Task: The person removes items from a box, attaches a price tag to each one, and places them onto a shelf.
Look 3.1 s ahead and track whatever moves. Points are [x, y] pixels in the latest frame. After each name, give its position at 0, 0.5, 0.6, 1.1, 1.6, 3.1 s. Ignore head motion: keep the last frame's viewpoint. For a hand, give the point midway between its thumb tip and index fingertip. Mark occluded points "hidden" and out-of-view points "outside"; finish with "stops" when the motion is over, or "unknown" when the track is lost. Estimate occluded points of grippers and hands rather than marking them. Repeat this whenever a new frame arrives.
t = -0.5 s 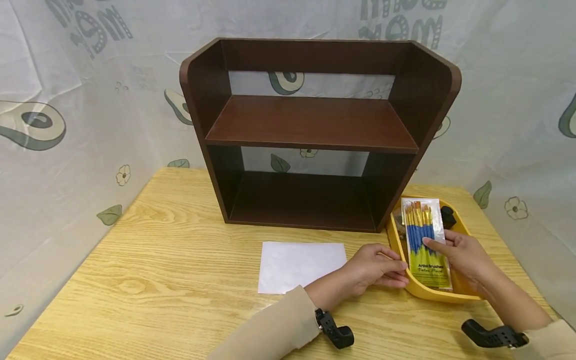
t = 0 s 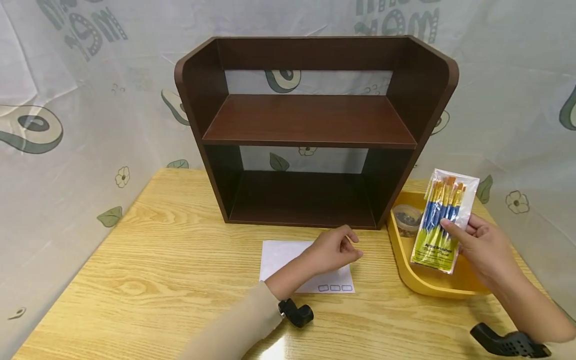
pack of paintbrushes: [444, 221] [425, 229] [411, 236] [361, 262] [338, 274] [330, 278]
white label backing sheet: [306, 266] [305, 266] [303, 265] [291, 270] [276, 271] [274, 250]
blue-bordered price sticker: [323, 288] [323, 287] [321, 287] [313, 287] [298, 288] [293, 270]
left hand: [364, 248] [320, 251] [316, 251] [299, 256] [284, 258] [283, 223]
right hand: [446, 216] [430, 226] [415, 231] [366, 254] [342, 267] [340, 256]

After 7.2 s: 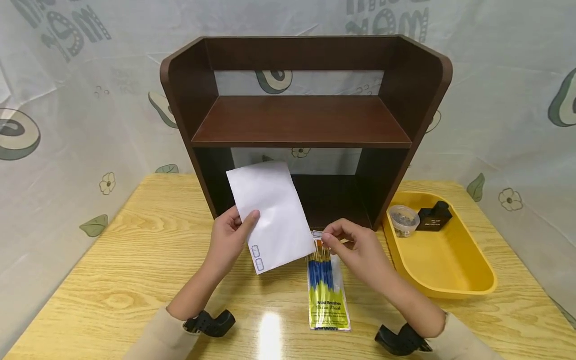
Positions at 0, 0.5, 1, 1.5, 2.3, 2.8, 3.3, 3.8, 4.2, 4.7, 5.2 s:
white label backing sheet: [270, 215] [260, 259] [255, 278] stops
blue-bordered price sticker: [318, 235] [324, 239] [324, 254] [324, 266] stops
left hand: [266, 212] [259, 248] [245, 273] [246, 264] [301, 264] [310, 266] [316, 271] stops
right hand: [328, 239] [334, 244] [334, 258] [333, 269] [332, 269] [331, 269] [331, 270] [330, 269] stops

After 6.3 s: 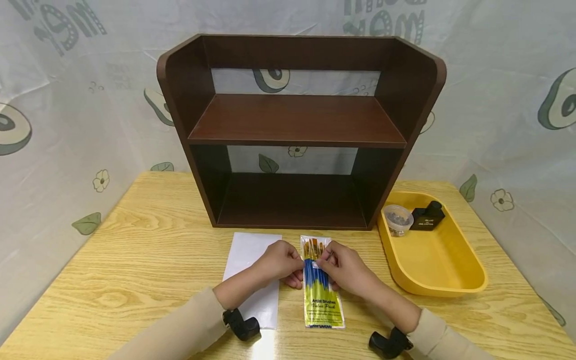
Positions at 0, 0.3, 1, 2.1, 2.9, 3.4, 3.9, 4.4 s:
pack of paintbrushes: [321, 281] [322, 279] [312, 259] [301, 227] [293, 221] [289, 213] [295, 176] [304, 140]
blue-bordered price sticker: [316, 265] [317, 263] [309, 244] [296, 212] [287, 211] [283, 203] [290, 162] [298, 124]
left hand: [310, 268] [310, 263] [299, 244] [288, 221] [267, 204] [198, 168] [189, 158] [210, 165]
right hand: [324, 262] [327, 261] [327, 263] [323, 266] [321, 264] [320, 261] [320, 227] [323, 187]

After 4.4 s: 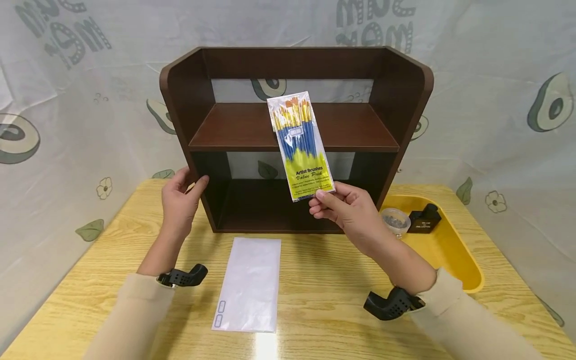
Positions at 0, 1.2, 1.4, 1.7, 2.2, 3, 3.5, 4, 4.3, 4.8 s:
pack of paintbrushes: [301, 146] [299, 127] stops
blue-bordered price sticker: [295, 131] [295, 116] stops
right hand: [320, 191] [309, 151] [308, 150] [305, 151] [305, 155] [389, 190] [431, 195] [436, 204] [433, 210] [430, 216]

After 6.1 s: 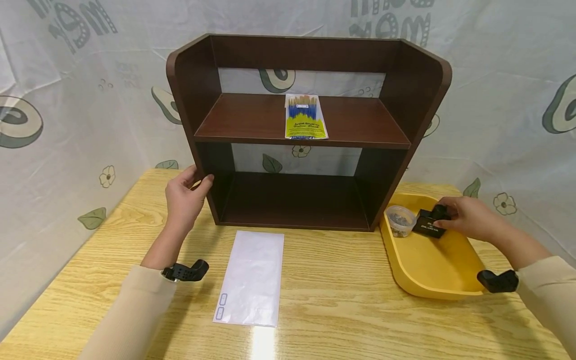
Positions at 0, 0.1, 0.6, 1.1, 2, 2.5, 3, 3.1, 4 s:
black ink bottle: [431, 222] [432, 221] [437, 213] [432, 215] [397, 228] [365, 233] [337, 242] [333, 242] [312, 246]
right hand: [439, 216] [441, 216] [448, 212] [442, 211] [409, 228] [374, 232] [344, 241] [340, 241] [318, 245]

